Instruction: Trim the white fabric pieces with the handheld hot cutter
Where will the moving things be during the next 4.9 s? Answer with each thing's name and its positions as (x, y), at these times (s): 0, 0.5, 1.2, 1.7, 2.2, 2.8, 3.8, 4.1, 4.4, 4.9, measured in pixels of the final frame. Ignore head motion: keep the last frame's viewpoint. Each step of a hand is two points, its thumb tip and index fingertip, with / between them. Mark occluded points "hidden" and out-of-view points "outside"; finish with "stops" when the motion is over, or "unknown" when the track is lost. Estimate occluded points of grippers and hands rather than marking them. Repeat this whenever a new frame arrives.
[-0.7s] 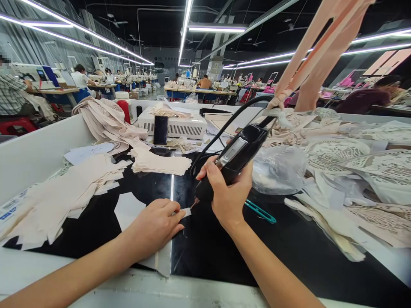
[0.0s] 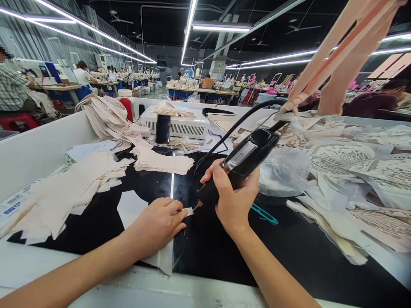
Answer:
black handheld hot cutter: (240, 162) (241, 162) (238, 163) (237, 163) (231, 162) (235, 162) (234, 169) (236, 169) (230, 169) (238, 169)
left hand: (182, 223)/(185, 215) (177, 221)/(180, 221) (175, 221)/(179, 225) (175, 221)/(182, 226) (172, 221)/(183, 223) (171, 220)/(182, 223) (170, 221)/(181, 225) (170, 220)/(182, 225) (171, 221)/(182, 225) (170, 219)/(181, 222)
right hand: (209, 163)/(225, 161) (208, 166)/(226, 162) (206, 164)/(226, 162) (206, 164)/(225, 165) (201, 162)/(218, 161) (204, 163)/(221, 161) (203, 169)/(219, 167) (204, 171)/(219, 168) (201, 171)/(215, 167) (207, 170)/(222, 168)

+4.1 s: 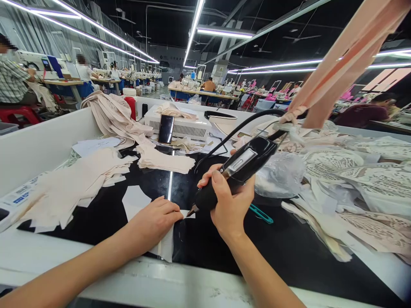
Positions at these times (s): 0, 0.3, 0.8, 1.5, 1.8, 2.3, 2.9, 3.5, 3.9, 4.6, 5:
black handheld hot cutter: (240, 169) (234, 168) (241, 169) (253, 181) (255, 181) (249, 176) (251, 184) (256, 188) (257, 181) (235, 175) (234, 175)
white fabric piece: (153, 222) (153, 223) (153, 223) (157, 223) (159, 226) (158, 222) (158, 205) (156, 206) (156, 203) stops
left hand: (172, 216)/(183, 221) (173, 217)/(183, 221) (172, 215)/(183, 218) (165, 220)/(171, 226) (156, 210)/(164, 213) (153, 210)/(161, 209) (168, 207)/(181, 209) (167, 213)/(173, 222) (164, 219)/(172, 228) (167, 224)/(176, 229) (175, 231)/(181, 234)
right hand: (209, 169)/(223, 167) (206, 169)/(219, 167) (211, 169)/(226, 167) (213, 179)/(235, 177) (215, 179)/(236, 176) (214, 174)/(236, 172) (213, 181)/(235, 178) (214, 185)/(236, 181) (216, 177)/(236, 177) (202, 174)/(220, 174) (201, 174)/(220, 174)

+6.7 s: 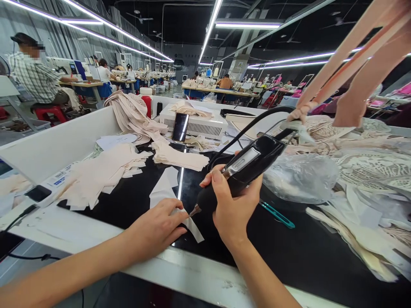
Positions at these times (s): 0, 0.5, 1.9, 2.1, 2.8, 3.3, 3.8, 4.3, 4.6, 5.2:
black handheld hot cutter: (245, 169) (247, 174) (235, 158) (236, 160) (244, 159) (294, 189) (286, 190) (276, 189) stops
white fabric piece: (167, 198) (169, 200) (171, 201) (171, 201) (175, 202) (183, 213) (182, 210) (174, 210) (168, 213) (166, 210)
left hand: (182, 228)/(187, 220) (182, 234)/(187, 221) (186, 237)/(188, 222) (185, 237)/(188, 222) (157, 209)/(166, 215) (167, 220)/(173, 232) (163, 215)/(179, 219) (159, 219)/(169, 224) (188, 245)/(190, 249) (187, 237)/(189, 234)
right hand: (209, 168)/(230, 170) (210, 170)/(231, 171) (204, 156)/(224, 154) (206, 159)/(225, 156) (208, 162)/(226, 158) (243, 185)/(260, 172) (234, 189)/(255, 172) (226, 188)/(249, 171) stops

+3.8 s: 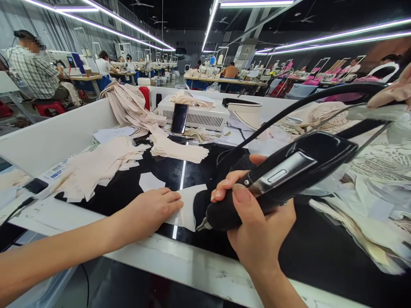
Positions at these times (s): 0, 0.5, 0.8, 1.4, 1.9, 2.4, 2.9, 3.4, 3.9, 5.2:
black handheld hot cutter: (284, 178) (273, 177) (272, 177) (271, 176) (271, 177) (275, 168) (255, 161) (248, 157) (251, 156) (248, 168)
white fabric piece: (180, 202) (172, 202) (164, 204) (163, 202) (164, 202) (164, 202) (163, 201) (163, 200) (163, 200) (166, 233)
left hand: (160, 206)/(176, 210) (157, 210)/(166, 215) (183, 235)/(186, 239) (183, 228)/(186, 224) (181, 229)/(186, 224) (179, 228)/(188, 224) (182, 229)/(190, 224) (183, 232)/(191, 224) (183, 230)/(191, 224) (171, 220)/(178, 218)
right hand: (228, 178)/(252, 160) (219, 177)/(245, 159) (220, 176)/(243, 159) (220, 176)/(243, 161) (219, 175)/(242, 158) (222, 166)/(248, 153) (210, 162)/(234, 150) (209, 157)/(230, 152) (210, 157)/(231, 152) (205, 166)/(227, 160)

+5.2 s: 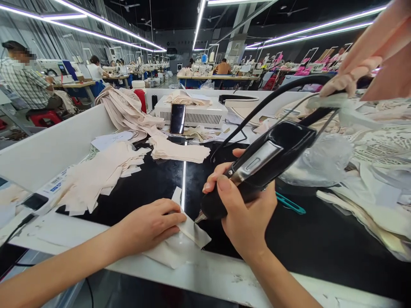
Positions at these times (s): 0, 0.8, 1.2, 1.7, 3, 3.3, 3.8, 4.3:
black handheld hot cutter: (258, 168) (248, 164) (239, 160) (232, 158) (222, 152) stops
white fabric piece: (175, 240) (175, 240) (175, 240) (175, 240) (166, 236) stops
left hand: (179, 225)/(186, 222) (175, 226)/(186, 221) (175, 226)/(187, 220) (176, 226)/(188, 220) (176, 208)/(179, 212) (173, 207)/(174, 213) (171, 209)/(178, 213) (170, 210)/(178, 213)
right hand: (211, 169)/(233, 161) (211, 164)/(227, 160) (203, 163)/(218, 162) (196, 159)/(211, 158) (189, 155)/(202, 155) stops

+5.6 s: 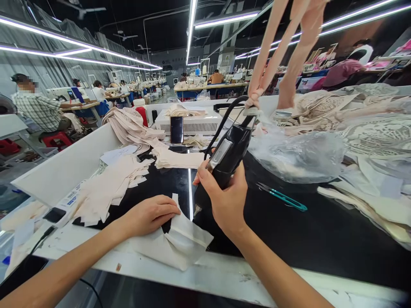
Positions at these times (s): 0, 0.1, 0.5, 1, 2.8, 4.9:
black handheld hot cutter: (225, 160) (226, 161) (234, 155) (263, 135) stops
white fabric piece: (173, 243) (173, 243) (169, 236) (177, 234) (181, 159) (168, 165)
left hand: (174, 213)/(182, 215) (175, 211)/(182, 212) (173, 206)/(180, 207) (180, 204)/(181, 211) (167, 145)/(164, 144) unknown
right hand: (196, 166)/(210, 165) (198, 167)/(213, 165) (218, 172)/(239, 148) unknown

